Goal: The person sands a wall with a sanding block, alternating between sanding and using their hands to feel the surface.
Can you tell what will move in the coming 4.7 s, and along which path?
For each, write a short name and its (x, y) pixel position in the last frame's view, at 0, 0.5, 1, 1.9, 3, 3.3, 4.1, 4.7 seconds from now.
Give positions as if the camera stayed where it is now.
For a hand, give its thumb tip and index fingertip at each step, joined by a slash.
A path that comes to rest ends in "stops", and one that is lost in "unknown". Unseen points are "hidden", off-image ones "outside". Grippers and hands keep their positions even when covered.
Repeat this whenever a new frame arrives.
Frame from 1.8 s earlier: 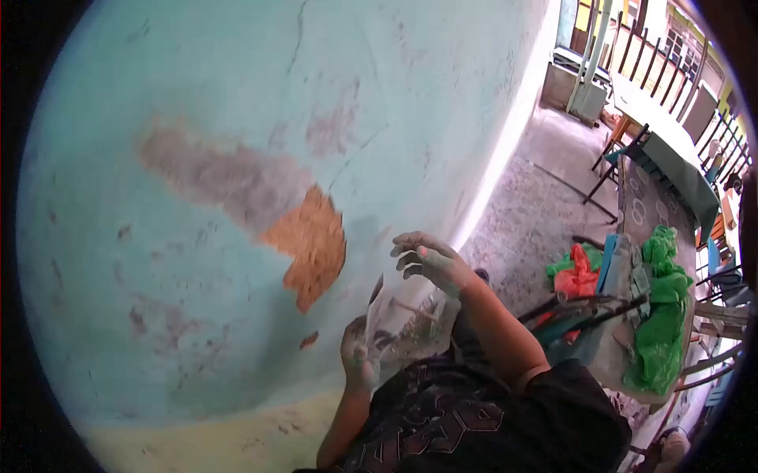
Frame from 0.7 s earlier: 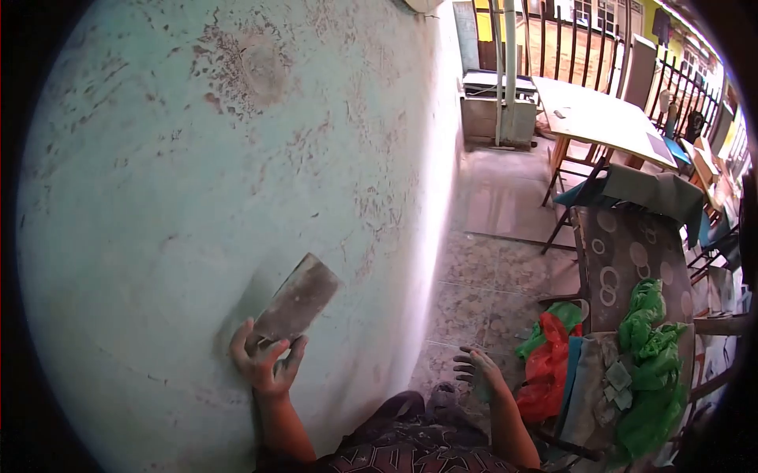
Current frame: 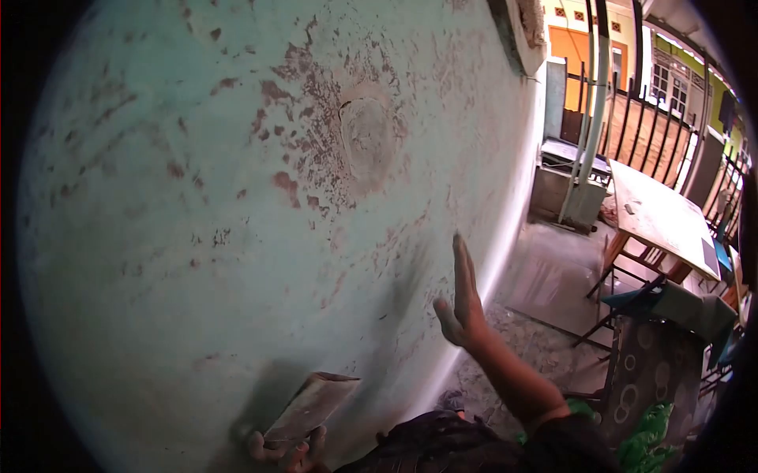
folded gray sandpaper pad: (311, 408) (285, 400) (349, 386) (495, 258) (222, 415) (153, 358) (172, 385) (97, 350)
left hand: (314, 424)/(297, 444) (306, 422)/(284, 441) (380, 412)/(363, 434) (509, 293)/(501, 283) outside outside (268, 463)/outside (268, 472)/outside
right hand: (430, 301)/(459, 244) (366, 217)/(378, 129) (391, 222)/(395, 135) (508, 293)/(497, 226) (254, 437)/(213, 453) (196, 392)/(124, 369) (206, 385)/(132, 385) (166, 399)/(84, 384)

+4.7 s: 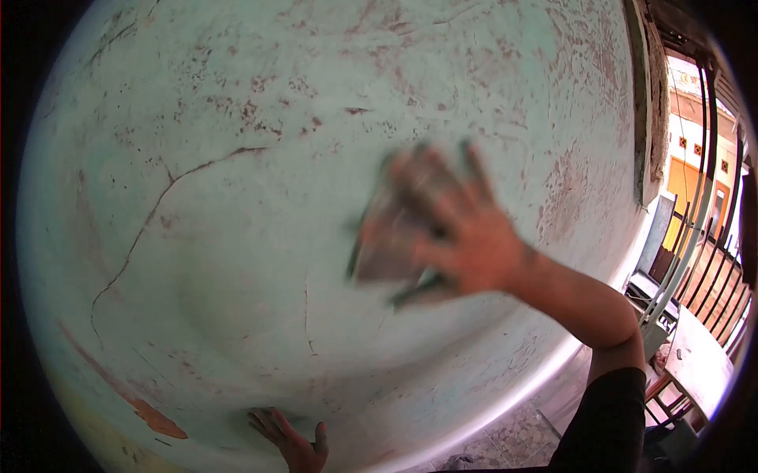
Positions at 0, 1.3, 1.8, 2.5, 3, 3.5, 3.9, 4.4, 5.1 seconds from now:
folded gray sandpaper pad: (394, 227) (334, 301) (403, 288) (411, 293) (415, 291) (411, 306) (415, 306) (413, 307) (449, 277)
left hand: (322, 424)/(271, 409) (272, 387)/(220, 366) (278, 414)/(229, 402) (186, 431)/(159, 424) (121, 417)/(109, 411) (147, 463)/(149, 461) (161, 447)/(162, 446) (155, 452)/(158, 450) (257, 449)/(245, 449)
right hand: (401, 297)/(369, 238) (350, 311)/(313, 285) (386, 287)/(408, 199) (401, 291)/(416, 224) (399, 295)/(412, 226) (404, 294)/(414, 226) (403, 290)/(414, 219) (400, 295)/(411, 221) (415, 242)/(489, 199)

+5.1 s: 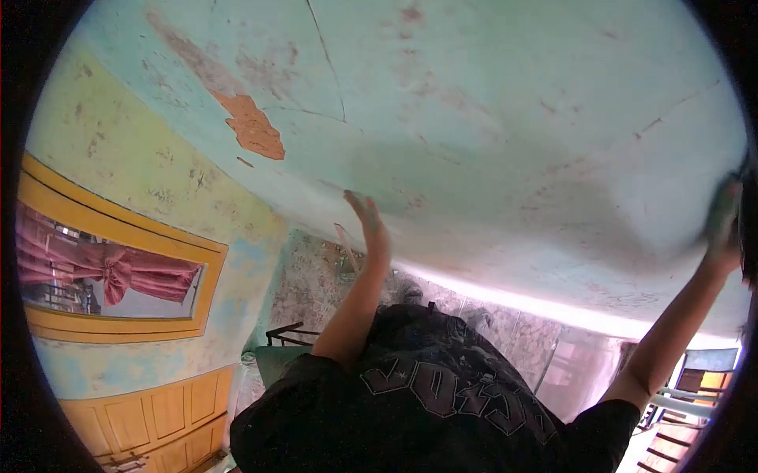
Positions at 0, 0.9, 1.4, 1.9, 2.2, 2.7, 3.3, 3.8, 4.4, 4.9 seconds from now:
folded gray sandpaper pad: (731, 203) hidden (732, 228) (738, 231) (705, 225) hidden (693, 264) (726, 298) (739, 266) hidden
left hand: (365, 199)/(346, 193) (464, 231)/(423, 169) (476, 236)/(438, 175) (459, 238)/(438, 184) (466, 244)/(444, 184) (468, 250)/(441, 185) (502, 243)/(485, 198) (598, 272)/(602, 241) unknown

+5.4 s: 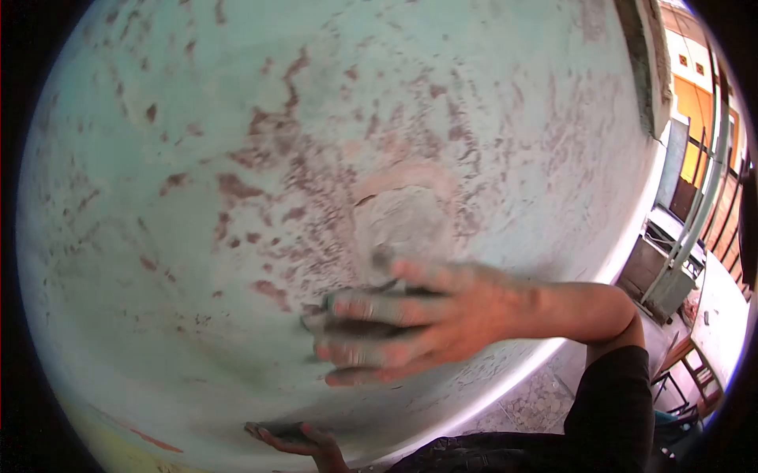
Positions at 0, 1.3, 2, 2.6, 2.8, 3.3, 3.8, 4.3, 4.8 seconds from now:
folded gray sandpaper pad: (367, 324) (477, 348) (472, 338) (498, 334) (481, 326) (396, 277) (449, 166) (367, 333) (360, 308)
left hand: (301, 425)/(258, 429) (438, 295)/(399, 230) (428, 321)/(406, 273) (418, 337)/(399, 290) (381, 386)/(352, 356) (312, 431)/(261, 429) (316, 439)/(267, 428) (259, 451)/(223, 443) (265, 444)/(227, 438)
right hand: (371, 347)/(324, 355) (474, 390)/(517, 376) (472, 386)/(493, 357) (465, 380)/(526, 339) (445, 366)/(498, 331) (392, 320)/(402, 258) (403, 203)/(474, 108) (346, 343)/(355, 303) (346, 327)/(356, 274)

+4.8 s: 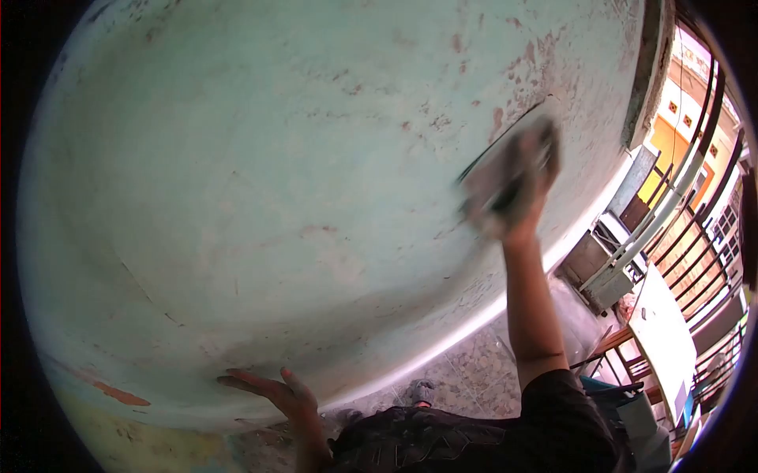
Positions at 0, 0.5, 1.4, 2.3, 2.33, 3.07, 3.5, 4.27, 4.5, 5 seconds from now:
folded gray sandpaper pad: (507, 163) (573, 102) (452, 216) (412, 290) (434, 267) (395, 302) (368, 322) (441, 281) (378, 313) (449, 258)
right hand: (470, 188)/(525, 134) (535, 111)/(596, 91) (422, 260)/(464, 192) (399, 305)/(408, 287) (410, 294)/(440, 265) (386, 314)/(424, 286) (355, 341)/(386, 321) (385, 308)/(455, 277) (353, 334)/(404, 309) (409, 284)/(475, 236)

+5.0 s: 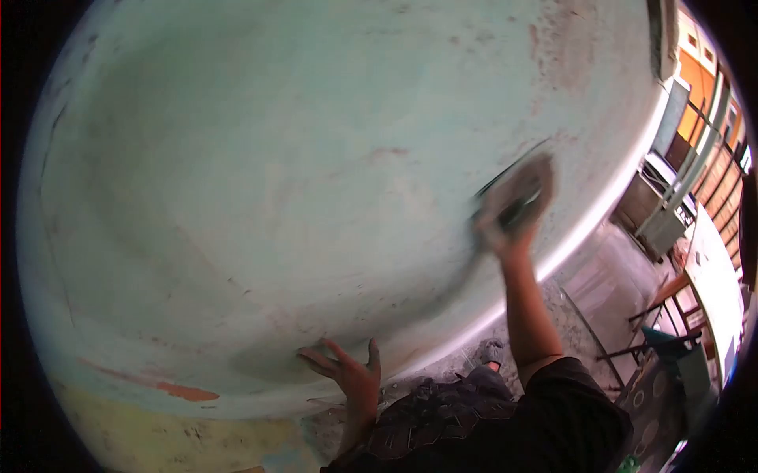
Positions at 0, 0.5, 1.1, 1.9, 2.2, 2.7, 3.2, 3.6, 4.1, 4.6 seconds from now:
folded gray sandpaper pad: (515, 189) (513, 178) (452, 259) (515, 202) (452, 242) (510, 133) (414, 243) (431, 227) (474, 107) (392, 230)
left hand: (370, 343)/(319, 341) (373, 344)/(327, 339) (373, 352)/(328, 339) (380, 359)/(330, 341) (384, 357)/(336, 338) (355, 354)/(309, 346) (356, 358)/(310, 345) unknown
right hand: (480, 219)/(535, 166) (470, 205)/(546, 160) (432, 277)/(481, 239) (481, 205)/(540, 180) (440, 246)/(501, 218) (460, 195)/(534, 124) (421, 264)/(412, 235) (437, 252)/(430, 219) (430, 187)/(510, 76) (403, 266)/(370, 245)

